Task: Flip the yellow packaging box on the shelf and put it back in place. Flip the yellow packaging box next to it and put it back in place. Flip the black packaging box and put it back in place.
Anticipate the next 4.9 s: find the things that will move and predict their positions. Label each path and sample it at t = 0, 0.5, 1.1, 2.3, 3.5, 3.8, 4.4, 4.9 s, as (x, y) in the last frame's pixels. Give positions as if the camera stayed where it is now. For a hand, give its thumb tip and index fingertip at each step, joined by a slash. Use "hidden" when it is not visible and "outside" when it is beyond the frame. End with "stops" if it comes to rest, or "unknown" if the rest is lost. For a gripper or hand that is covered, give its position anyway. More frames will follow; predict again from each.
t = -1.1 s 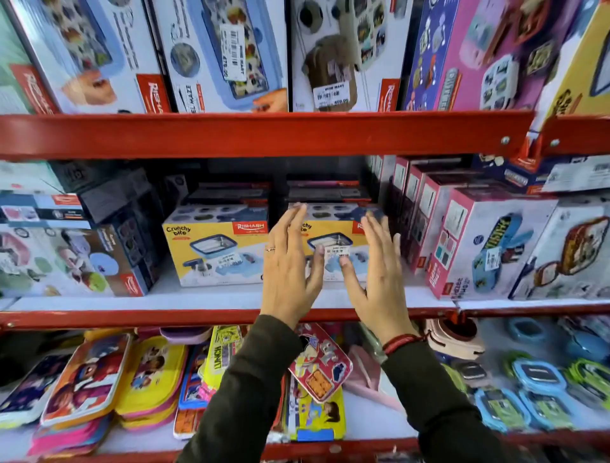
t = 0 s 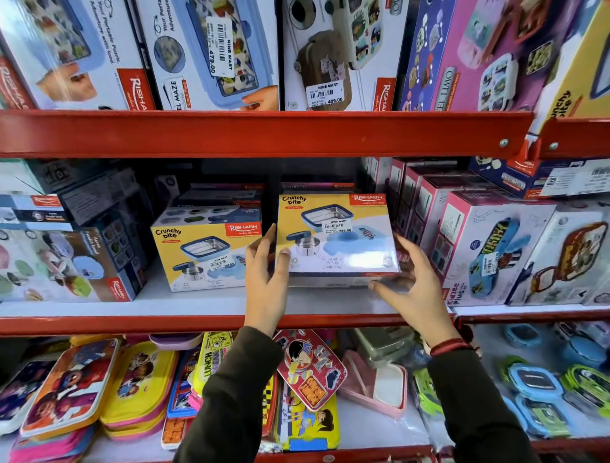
yellow and black Crunchy Bite box: (336, 239) (342, 237) (329, 249) stops
yellow and black Crunchy Bite box: (208, 249) (208, 249) (208, 249) (208, 249) (195, 244) (203, 247) (206, 247) (190, 269)
left hand: (284, 249)/(275, 225) (292, 267)/(280, 234) (287, 260)/(277, 239) (172, 262)/(143, 245) (141, 270)/(125, 235) (149, 255)/(139, 240) (153, 247)/(150, 229) (104, 261)/(125, 243)
right hand: (367, 285)/(391, 238) (388, 239)/(395, 243) (377, 257)/(380, 240) (252, 252)/(257, 249) (242, 243)/(248, 241) (242, 260)/(253, 238) (241, 265)/(255, 234) (248, 287)/(240, 257)

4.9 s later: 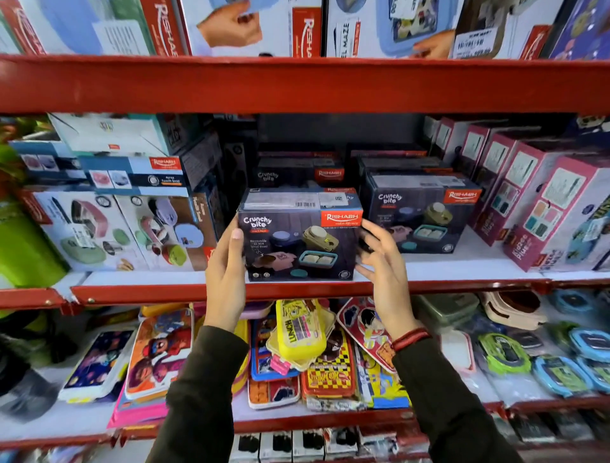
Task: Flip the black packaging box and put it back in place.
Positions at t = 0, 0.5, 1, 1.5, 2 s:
yellow and black Crunchy Bite box: (421, 214) (421, 214) (421, 214) (428, 218) (453, 236)
left hand: (238, 226)/(244, 209) (255, 246)/(233, 224) (411, 218)/(406, 187) (398, 206)/(375, 197) (420, 234)/(392, 217)
right hand: (370, 253)/(360, 223) (373, 261)/(368, 228) (487, 224)/(490, 195) (486, 216)/(480, 201) (536, 236)/(519, 215)

